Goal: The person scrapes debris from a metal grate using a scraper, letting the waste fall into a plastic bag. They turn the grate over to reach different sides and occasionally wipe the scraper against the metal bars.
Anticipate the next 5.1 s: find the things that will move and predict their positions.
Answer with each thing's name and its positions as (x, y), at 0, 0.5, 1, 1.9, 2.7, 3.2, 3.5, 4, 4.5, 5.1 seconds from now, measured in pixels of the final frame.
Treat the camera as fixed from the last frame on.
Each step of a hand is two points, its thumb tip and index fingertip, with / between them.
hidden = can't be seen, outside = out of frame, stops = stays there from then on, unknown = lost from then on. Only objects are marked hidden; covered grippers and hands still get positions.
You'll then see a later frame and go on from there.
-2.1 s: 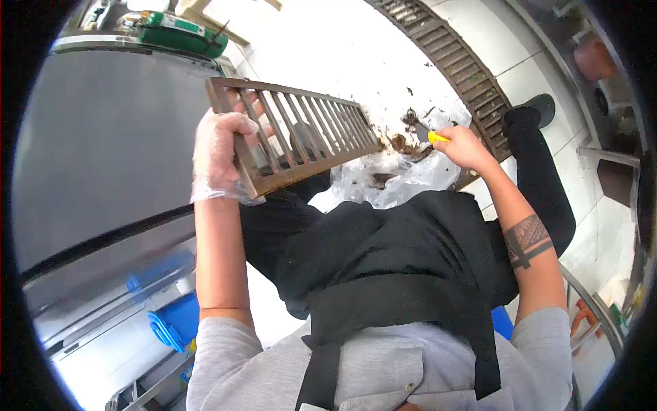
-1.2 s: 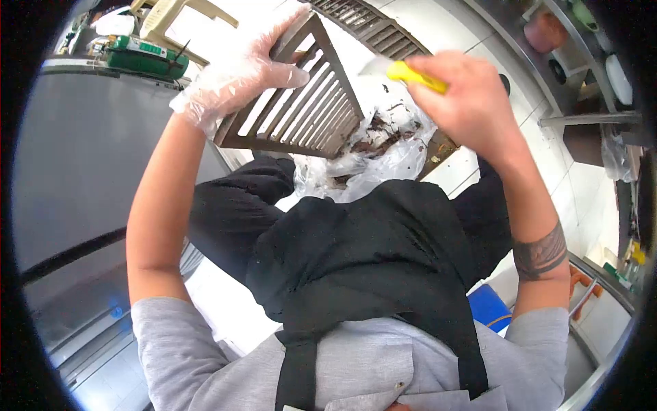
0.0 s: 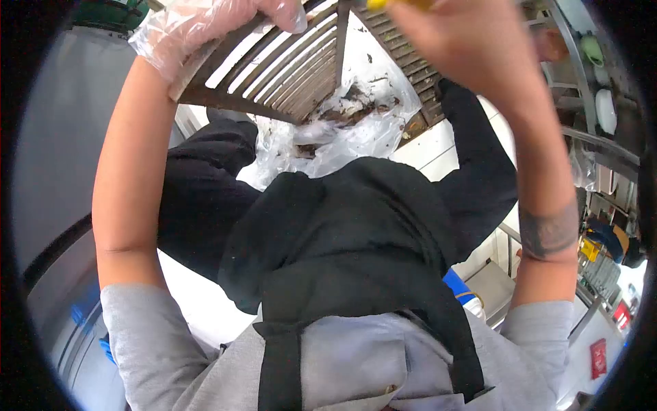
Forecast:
brown metal grate: (282, 64) (279, 66) (282, 68) (296, 61) (287, 54) (305, 46) (299, 50) (289, 56) (292, 50) (313, 29)
yellow-handled scraper: (378, 3) (373, 17) (370, 27) (358, 48) (352, 51) (343, 52) (347, 59) (347, 63) (373, 96) (319, 45)
left hand: (304, 26)/outside (307, 27)/outside (298, 34)/outside (317, 35)/outside outside (334, 10)/outside (313, 17)/outside (276, 41)/outside (251, 9)/outside (270, 8)/outside
right hand: (414, 3)/(430, 15) outside (395, 29)/(399, 32) (370, 52)/(377, 52) (363, 54)/(366, 53) (355, 55)/(356, 53) (355, 61)/(361, 63) (355, 67)/(362, 69) (375, 91)/(377, 92) (324, 44)/(326, 54)

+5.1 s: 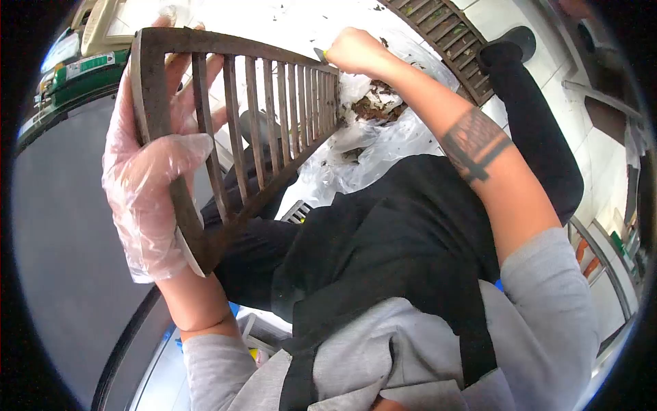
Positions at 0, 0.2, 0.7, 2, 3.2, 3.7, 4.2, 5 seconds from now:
brown metal grate: (272, 113) (271, 100) (265, 95) (275, 75) (258, 120) (243, 118) (262, 110) (267, 134)
yellow-handled scraper: (325, 55) (326, 58) (324, 65) (333, 67) (371, 107) (314, 72) (344, 92) (332, 94)
left hand: (190, 151)/(167, 33) (194, 129)/(164, 34) (178, 123)/(150, 40) (180, 114)/(142, 52) (146, 156)/(135, 59) (157, 169)/(137, 72) (161, 151)/(140, 65) (155, 162)/(147, 73)
right hand: (331, 54)/(338, 62) (334, 55)/(343, 66) (329, 53)/(333, 59) (338, 68)/(343, 69) (375, 108)/(383, 117) (324, 75)/(327, 77) (348, 99)/(345, 93) (333, 105)/(333, 90)

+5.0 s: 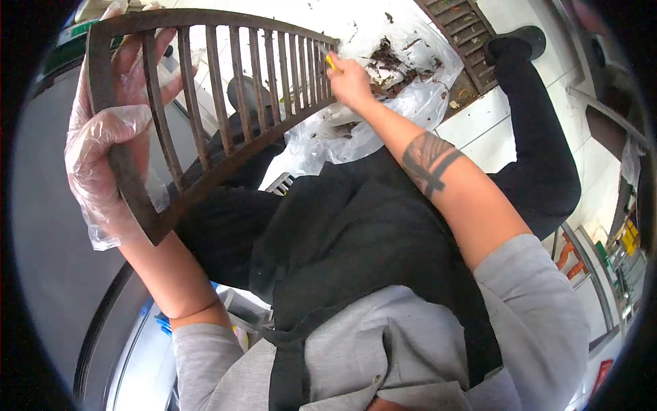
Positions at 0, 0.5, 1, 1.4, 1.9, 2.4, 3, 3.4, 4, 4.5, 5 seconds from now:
brown metal grate: (259, 84) (255, 89) (247, 94) (245, 95) (247, 101) (241, 103) (244, 102) (238, 106) (226, 107) (223, 118) (214, 120)
yellow-handled scraper: (331, 62) (345, 79) (336, 83) (330, 105) (323, 85) (314, 87) (319, 45) (320, 111) (321, 65) (310, 97) (309, 49)
left hand: (119, 109)/(131, 15) (121, 106)/(128, 21) (127, 100)/(133, 15) (124, 98)/(134, 11) (135, 95)/(146, 4) (125, 91)/(133, 19) (146, 81)/(138, 8) (159, 85)/(132, 2) (136, 78)/outside (140, 96)/outside (164, 82)/outside
right hand: (330, 73)/(332, 59) (350, 85)/(344, 75) (341, 93)/(338, 82) (341, 106)/(336, 101) (333, 89)/(335, 90) (321, 96)/(334, 99) (326, 65)/(336, 69) (322, 113)/(336, 120) (324, 67)/(334, 68) (307, 89)/(341, 102) (316, 54)/(317, 49)

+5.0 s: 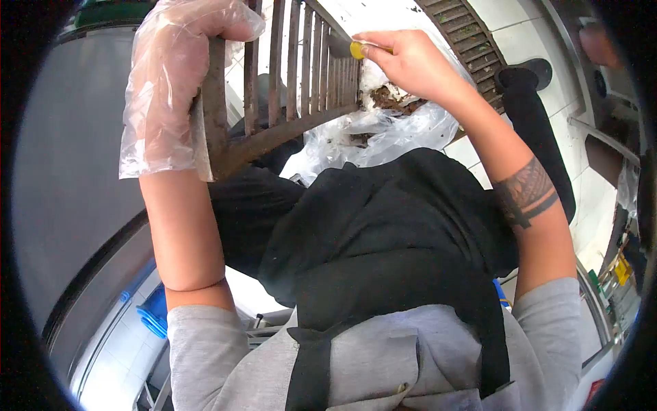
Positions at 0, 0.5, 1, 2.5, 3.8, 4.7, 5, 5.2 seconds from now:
brown metal grate: (300, 67) (304, 63) (307, 65) (285, 70) (284, 81) (286, 78) stops
yellow-handled scraper: (357, 49) (350, 92) (351, 97) (374, 15) (332, 75) (360, 3) (343, 32) (347, 31)
left hand: (282, 14)/outside outside outside outside (283, 1)/(281, 7) outside outside outside
right hand: (364, 53)/(362, 51) (360, 97)/(357, 87) (367, 98)/(352, 86) (386, 3)/outside (341, 42)/(345, 33) outside outside outside

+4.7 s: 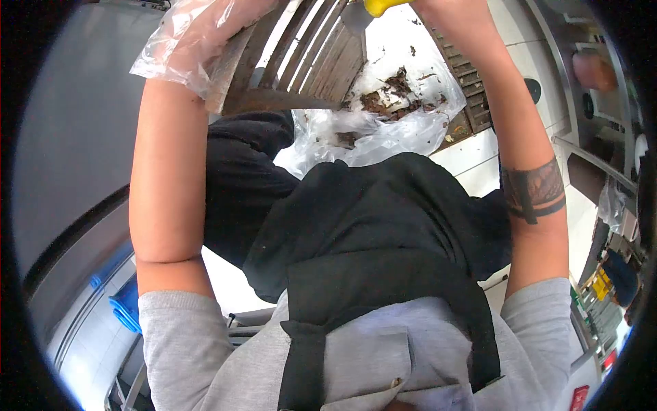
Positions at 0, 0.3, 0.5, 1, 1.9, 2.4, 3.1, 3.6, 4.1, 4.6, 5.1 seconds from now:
brown metal grate: (306, 57) (311, 54) (311, 53) (311, 56) (299, 63) (313, 47) (313, 49) (330, 48) (349, 34) (352, 38) (343, 51)
yellow-handled scraper: (376, 5) (357, 29) (361, 28) (401, 8) (339, 60) (358, 29) (518, 37) hidden hidden hidden (431, 15)
right hand: outside (373, 1)/(387, 1) outside/(398, 0) outside (367, 6)/(377, 6) outside (565, 44)/(569, 57) unknown

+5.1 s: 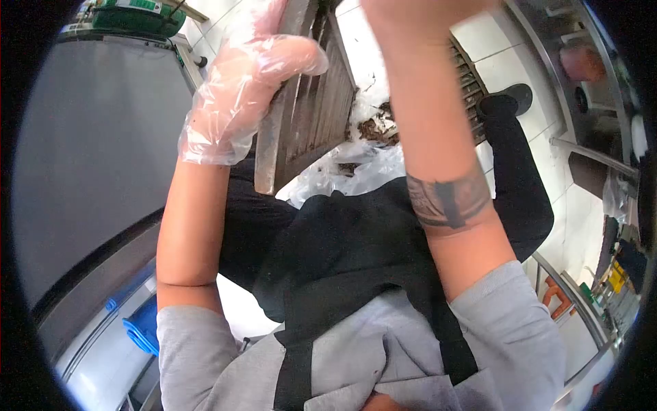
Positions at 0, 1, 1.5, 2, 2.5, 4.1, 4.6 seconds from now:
brown metal grate: (313, 108) (338, 88) (330, 90) (332, 94) (327, 88) hidden hidden
yellow-handled scraper: (396, 52) (392, 94) (347, 50) (340, 51) (370, 38) hidden hidden
left hand: (304, 51)/(320, 40) (263, 44)/outside (261, 61)/(256, 4) (276, 61)/(262, 7) (267, 51)/outside unknown

